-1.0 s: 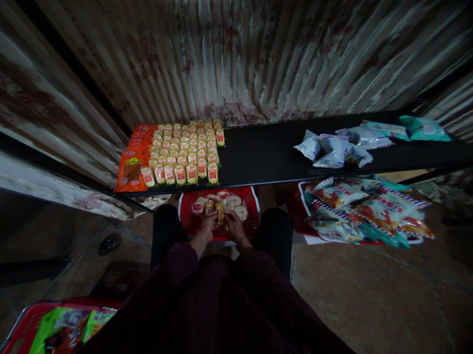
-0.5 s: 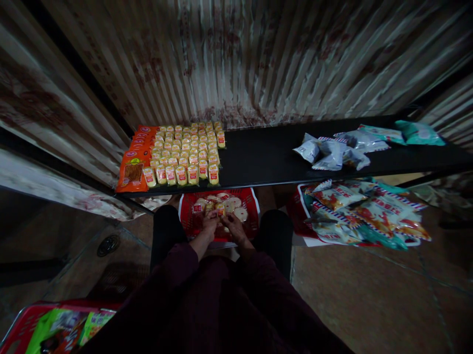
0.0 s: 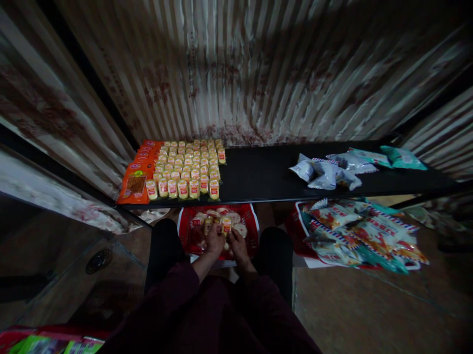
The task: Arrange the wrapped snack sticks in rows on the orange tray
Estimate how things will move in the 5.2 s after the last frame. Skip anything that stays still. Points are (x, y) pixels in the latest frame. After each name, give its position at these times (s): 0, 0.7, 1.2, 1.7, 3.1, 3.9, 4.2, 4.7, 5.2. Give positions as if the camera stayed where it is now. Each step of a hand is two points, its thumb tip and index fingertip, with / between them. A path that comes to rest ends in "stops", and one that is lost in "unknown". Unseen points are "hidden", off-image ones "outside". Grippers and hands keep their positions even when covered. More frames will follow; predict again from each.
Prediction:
yellow wrapped snack with red label: (226, 226) (235, 214) (238, 187) (234, 171) (224, 160) stops
right hand: (229, 231)/(226, 229) (238, 221)/(237, 215) (239, 196)/(239, 190) unknown

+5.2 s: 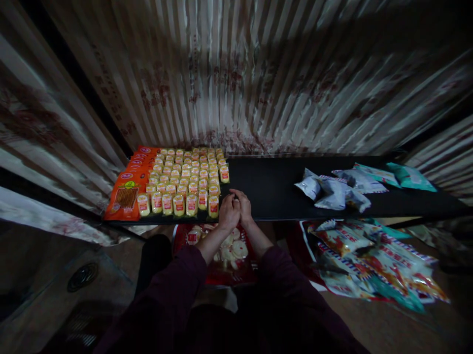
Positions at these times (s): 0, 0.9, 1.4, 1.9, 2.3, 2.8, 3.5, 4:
yellow wrapped snack with red label: hidden (205, 244) (205, 244) (206, 243) (204, 247) (215, 247) (226, 236) (230, 230)
left hand: (235, 201)/(236, 195) (219, 260)/(221, 254) unknown
right hand: (234, 200)/(229, 192) (216, 257)/(210, 249) (207, 260)/(202, 247) (210, 257)/(208, 249) (210, 256)/(208, 250) (219, 253)/(219, 245) (231, 247)/(232, 234) (232, 242)/(235, 230)

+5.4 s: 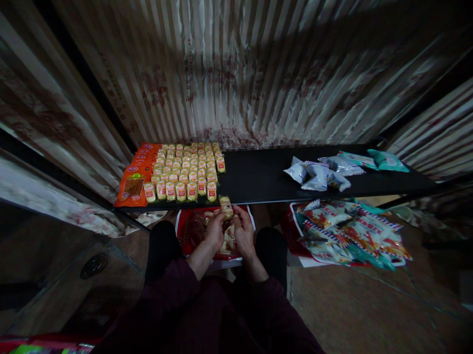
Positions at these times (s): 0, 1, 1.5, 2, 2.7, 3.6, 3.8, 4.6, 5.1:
yellow wrapped snack with red label: (225, 206) (225, 206) (227, 205) (228, 205) (230, 203) (233, 199) (232, 196) (229, 174) (225, 168)
right hand: (236, 216)/(233, 207) (231, 217)/(228, 209) (229, 216)/(229, 209) (233, 218)/(229, 208) (234, 215)/(233, 207) (234, 209)/(235, 201) (235, 203)/(235, 198) (231, 182)/(231, 177) (229, 175)/(228, 171)

